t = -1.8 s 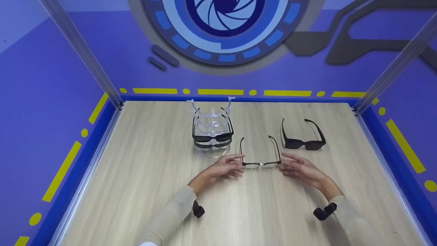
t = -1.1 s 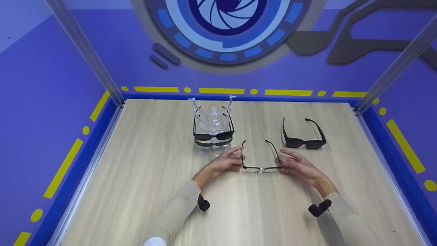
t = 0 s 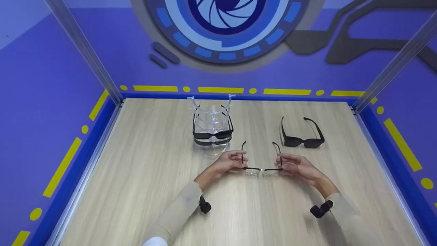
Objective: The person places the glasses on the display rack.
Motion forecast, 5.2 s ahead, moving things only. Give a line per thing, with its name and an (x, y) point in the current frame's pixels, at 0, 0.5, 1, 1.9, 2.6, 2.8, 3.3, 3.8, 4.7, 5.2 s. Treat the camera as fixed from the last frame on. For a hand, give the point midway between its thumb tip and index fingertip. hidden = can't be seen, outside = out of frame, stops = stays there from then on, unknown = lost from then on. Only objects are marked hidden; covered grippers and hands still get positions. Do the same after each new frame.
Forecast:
thin-framed clear-lens eyeglasses: (262, 170) (263, 171) (264, 170) (264, 168) (259, 167) (257, 166) (249, 165) (243, 163) (236, 162) (232, 160)
left hand: (247, 162) (248, 162) (248, 162) (245, 159) (239, 158) (238, 157) (231, 156) (223, 155) (216, 154) (212, 153)
right hand: (282, 163) (285, 164) (287, 163) (288, 159) (283, 161) (281, 160) (274, 159) (267, 157) (260, 154) (256, 152)

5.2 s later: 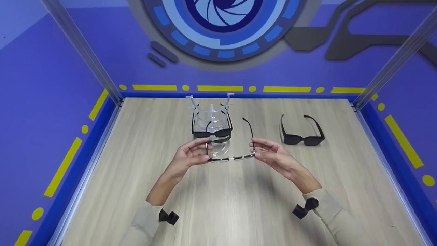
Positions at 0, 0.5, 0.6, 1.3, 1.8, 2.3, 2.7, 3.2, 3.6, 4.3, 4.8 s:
thin-framed clear-lens eyeglasses: (231, 159) (227, 157) (226, 156) (217, 145) (214, 138) (212, 131) (212, 126) stops
left hand: (211, 151) (206, 150) (205, 149) (197, 141) (195, 134) (194, 128) (193, 123) (195, 121) (194, 121) (193, 121) (187, 125)
right hand: (255, 150) (250, 148) (249, 147) (241, 138) (238, 131) (236, 124) (234, 120) (236, 119) (235, 119) (236, 121) (243, 125)

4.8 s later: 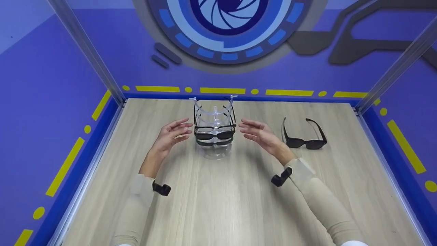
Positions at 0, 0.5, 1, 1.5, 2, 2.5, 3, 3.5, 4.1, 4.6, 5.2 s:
thick-framed black sunglasses: (305, 142) (305, 142) (305, 142) (305, 142) (305, 142) (305, 142) (305, 142) (305, 142) (305, 142) (304, 145) (301, 157)
left hand: (190, 127) (192, 141) (204, 152) (220, 159) (239, 159) (251, 153) (269, 149) (280, 144) (284, 140) (285, 142) (282, 148)
right hand: (246, 128) (254, 139) (259, 153) (275, 161) (291, 159) (312, 159) (328, 157) (337, 151) (332, 142) (328, 146) (324, 155)

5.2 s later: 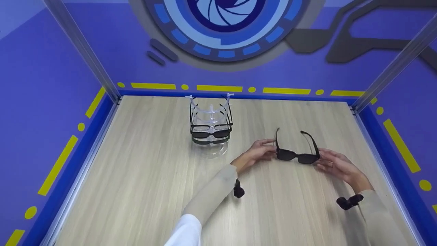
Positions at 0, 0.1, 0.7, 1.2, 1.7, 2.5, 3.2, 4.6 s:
thick-framed black sunglasses: (297, 156) (296, 158) (291, 169) (290, 170) (290, 172) (289, 166) (279, 165) (256, 161)
left hand: (278, 147) (278, 149) (273, 157) (272, 156) (272, 156) (267, 149) (256, 147) (232, 144)
right hand: (321, 154) (320, 156) (314, 165) (313, 164) (315, 165) (315, 158) (307, 155) (286, 148)

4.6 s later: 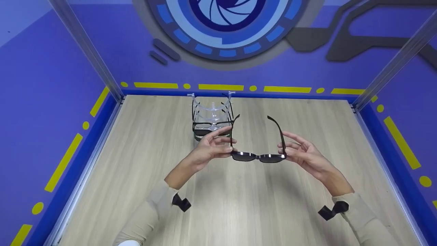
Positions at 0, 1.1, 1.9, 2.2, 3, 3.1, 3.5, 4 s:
thick-framed black sunglasses: (257, 157) (246, 141) (227, 128) (221, 124) (215, 113) stops
left hand: (234, 140) (220, 125) (202, 116) (197, 113) (192, 105) stops
right hand: (286, 144) (274, 128) (256, 118) (250, 115) (242, 108) stops

